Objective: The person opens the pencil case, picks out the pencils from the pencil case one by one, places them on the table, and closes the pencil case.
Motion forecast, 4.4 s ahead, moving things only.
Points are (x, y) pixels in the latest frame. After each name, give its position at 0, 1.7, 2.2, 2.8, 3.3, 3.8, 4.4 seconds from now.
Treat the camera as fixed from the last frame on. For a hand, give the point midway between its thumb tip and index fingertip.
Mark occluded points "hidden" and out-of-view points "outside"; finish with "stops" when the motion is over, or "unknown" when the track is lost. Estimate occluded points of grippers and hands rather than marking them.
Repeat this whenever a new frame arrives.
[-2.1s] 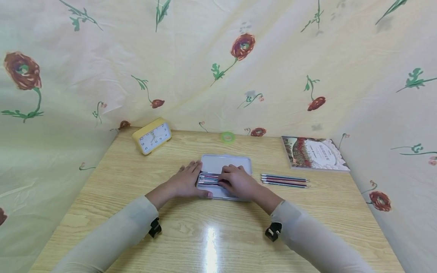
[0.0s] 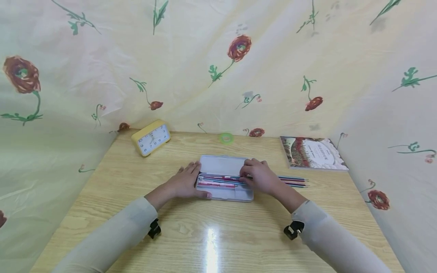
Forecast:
teal and black striped pencil: (244, 180) (284, 185) stops
right hand: (248, 180) (283, 186) (282, 185) (262, 179) (247, 180) (244, 183) (242, 183)

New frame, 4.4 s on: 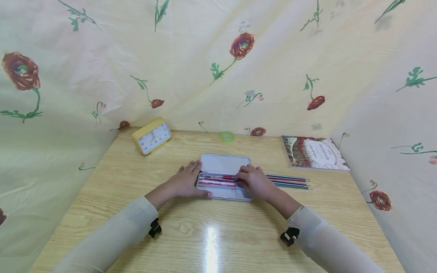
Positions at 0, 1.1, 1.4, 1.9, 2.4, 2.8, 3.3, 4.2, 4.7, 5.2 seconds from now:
red and black striped pencil: (223, 178) (223, 178) (223, 178) (223, 176) (230, 177) (251, 175) (276, 179) (285, 183) stops
right hand: (243, 183) (220, 181) (220, 181) (222, 180) (231, 178) (249, 175) (272, 181) (281, 187) (281, 187) (276, 184)

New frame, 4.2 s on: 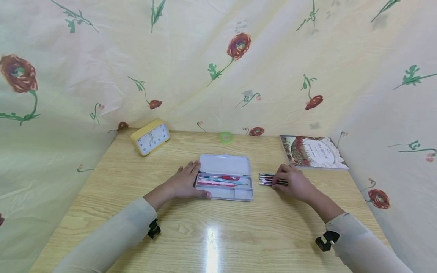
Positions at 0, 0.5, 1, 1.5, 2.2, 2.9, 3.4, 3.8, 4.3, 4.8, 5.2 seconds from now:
light blue pencil: (224, 181) (224, 181) (224, 181) (224, 181) (224, 181) (224, 180) (222, 177) (222, 176) (227, 173) (244, 175) (263, 180)
right hand: (280, 186) (279, 186) (274, 183) (255, 179) (245, 183) (241, 180) (228, 179) (228, 178) (234, 175) (252, 177) (271, 182)

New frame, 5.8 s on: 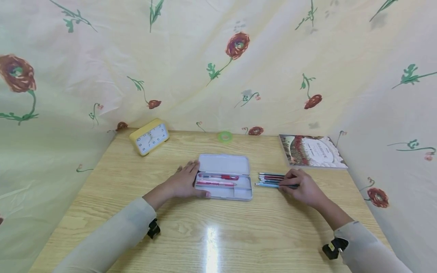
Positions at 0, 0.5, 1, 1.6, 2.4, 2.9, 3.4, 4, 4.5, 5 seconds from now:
right hand: (287, 188) (286, 188) (287, 187) (284, 186) (246, 186) (243, 188) (241, 188) (239, 189) (244, 173) (243, 159)

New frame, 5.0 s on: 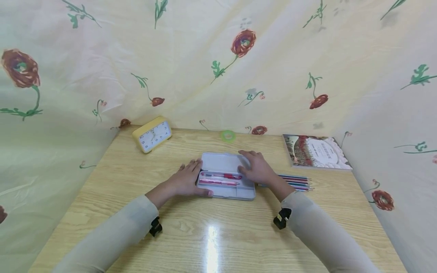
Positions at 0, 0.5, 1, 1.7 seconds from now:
left hand: (214, 176) (213, 173) (213, 174) (224, 177)
right hand: (246, 159) (249, 157) (243, 178) (231, 182)

